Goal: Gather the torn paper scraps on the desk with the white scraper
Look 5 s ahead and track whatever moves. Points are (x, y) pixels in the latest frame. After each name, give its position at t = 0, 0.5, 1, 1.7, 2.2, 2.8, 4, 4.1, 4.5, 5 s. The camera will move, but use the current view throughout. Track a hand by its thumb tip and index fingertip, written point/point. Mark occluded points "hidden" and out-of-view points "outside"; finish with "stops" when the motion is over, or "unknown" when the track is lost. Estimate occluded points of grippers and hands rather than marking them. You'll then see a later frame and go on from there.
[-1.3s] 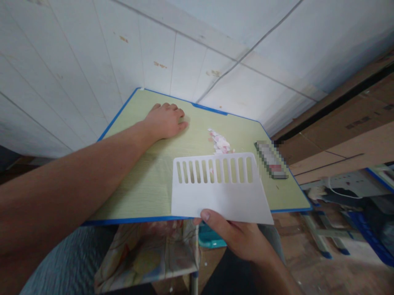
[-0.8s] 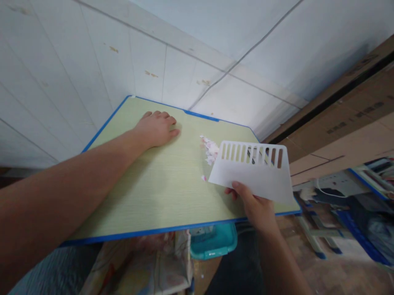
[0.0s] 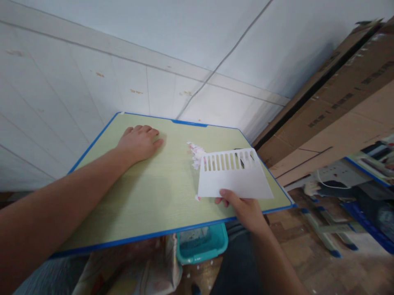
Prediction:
white slotted plastic scraper: (232, 175) (229, 176) (232, 179) (239, 186) (248, 186) (227, 146) (176, 137) (176, 138) (198, 150) (243, 164)
small pink and white paper scrap: (198, 198) (200, 204) (205, 210) (213, 220) (216, 223) hidden hidden hidden hidden hidden
left hand: (161, 140)/(157, 135) (153, 140)/(145, 136) (154, 141)/(145, 136) (154, 142)/(147, 137) (155, 142)/(148, 137) (154, 143)/(151, 139) (142, 139)/(147, 135) (142, 140)/(147, 135) (142, 137)/(147, 135) (142, 136)/(148, 134)
right hand: (220, 190)/(219, 205) (218, 193)/(220, 208) (222, 195)/(225, 209) (228, 201)/(234, 217) (240, 202)/(242, 214) (222, 153)/(223, 153) (171, 147)/(168, 149) (170, 148)/(168, 148) (191, 161)/(192, 166) (228, 172)/(231, 184)

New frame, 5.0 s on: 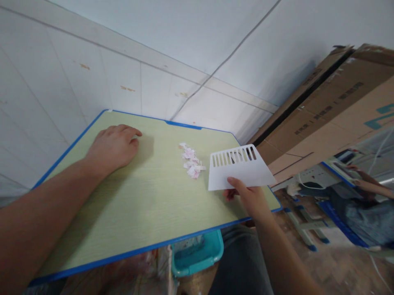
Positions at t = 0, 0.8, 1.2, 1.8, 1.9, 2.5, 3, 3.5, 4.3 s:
white slotted plastic scraper: (239, 169) (228, 180) (230, 190) (226, 202) (224, 203) (217, 203) (209, 205) (217, 195) (224, 166)
left hand: (134, 137)/(139, 135) (137, 138)/(141, 136) (141, 139)/(146, 137) stops
right hand: (225, 177)/(227, 189) (213, 189)/(212, 207) (210, 198)/(207, 216) (203, 213)/(200, 238) (201, 215)/(199, 240) (195, 219)/(193, 242) (187, 226)/(185, 247) (200, 207)/(198, 229) (209, 173)/(208, 187)

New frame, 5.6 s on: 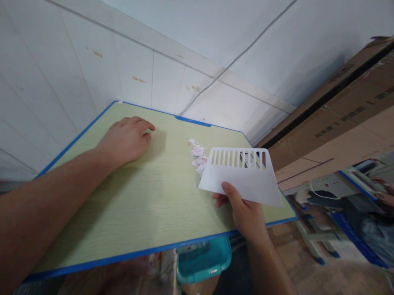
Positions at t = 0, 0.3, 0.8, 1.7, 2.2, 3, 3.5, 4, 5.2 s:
white slotted plastic scraper: (239, 174) (231, 178) (227, 179) (223, 181) (218, 183) (213, 185) (212, 190) (257, 169) (237, 169)
right hand: (221, 181)/(217, 197) (214, 189)/(211, 208) (210, 191)/(207, 211) (204, 196)/(205, 218) (198, 201)/(201, 224) (193, 206)/(194, 227) (192, 211)/(198, 232) (237, 170)/(233, 179) (222, 175)/(217, 191)

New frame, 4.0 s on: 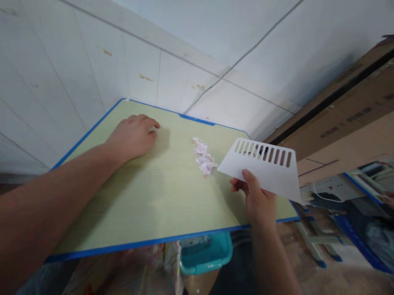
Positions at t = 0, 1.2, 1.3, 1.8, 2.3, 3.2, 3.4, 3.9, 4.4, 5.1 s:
white slotted plastic scraper: (260, 167) (240, 166) (238, 166) (235, 167) (234, 168) (228, 174) (227, 177) (222, 180) (219, 183) (208, 189)
small tan paper scrap: (206, 176) (201, 179) (200, 179) (195, 183) (191, 187) (185, 197) (181, 203) (175, 210) (169, 217) (156, 230)
left hand: (153, 130)/(157, 128) (151, 130)/(155, 128) (151, 130)/(155, 129) (151, 130)/(155, 128) (151, 131)/(156, 128) (155, 133)/(158, 129) (158, 135)/(157, 129) stops
right hand: (241, 167)/(236, 176) (225, 172)/(221, 187) (223, 174)/(219, 189) (219, 175)/(216, 194) (217, 176)/(214, 191) (210, 186)/(209, 209) (211, 190)/(208, 212) (206, 196)/(205, 220) (200, 200)/(200, 223) (187, 211)/(187, 229)

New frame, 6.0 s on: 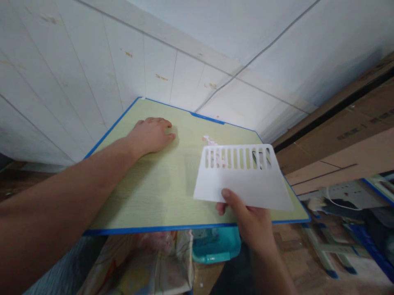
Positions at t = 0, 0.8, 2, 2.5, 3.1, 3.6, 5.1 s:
white slotted plastic scraper: (241, 175) (262, 164) (266, 165) (266, 168) (265, 168) (257, 164) (250, 170)
narrow white paper scrap: hidden (224, 161) (225, 167) (225, 168) (224, 170) (222, 172) hidden
left hand: (173, 134)/(169, 127) (170, 132)/(165, 126) (170, 132)/(165, 126) (170, 132)/(165, 126) (170, 131)/(166, 126) (169, 129)/(164, 126) (168, 127)/(164, 126)
right hand: (220, 187)/(222, 204) (246, 173)/(238, 182) (249, 170)/(239, 181) (252, 173)/(240, 183) (251, 174)/(242, 185) (247, 171)/(241, 181) (239, 181)/(235, 200)

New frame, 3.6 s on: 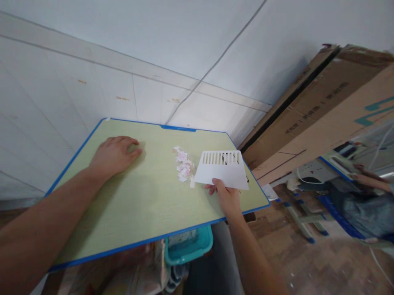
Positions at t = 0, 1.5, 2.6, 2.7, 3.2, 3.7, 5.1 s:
white slotted plastic scraper: (221, 169) (214, 177) (210, 191) (207, 192) (200, 198) (200, 197) (187, 201)
right hand: (213, 177)/(210, 186) (204, 189)/(203, 206) (198, 205)/(195, 223) (194, 207)/(192, 226) (185, 215)/(184, 230) (185, 214)/(185, 233) (176, 224)/(174, 243)

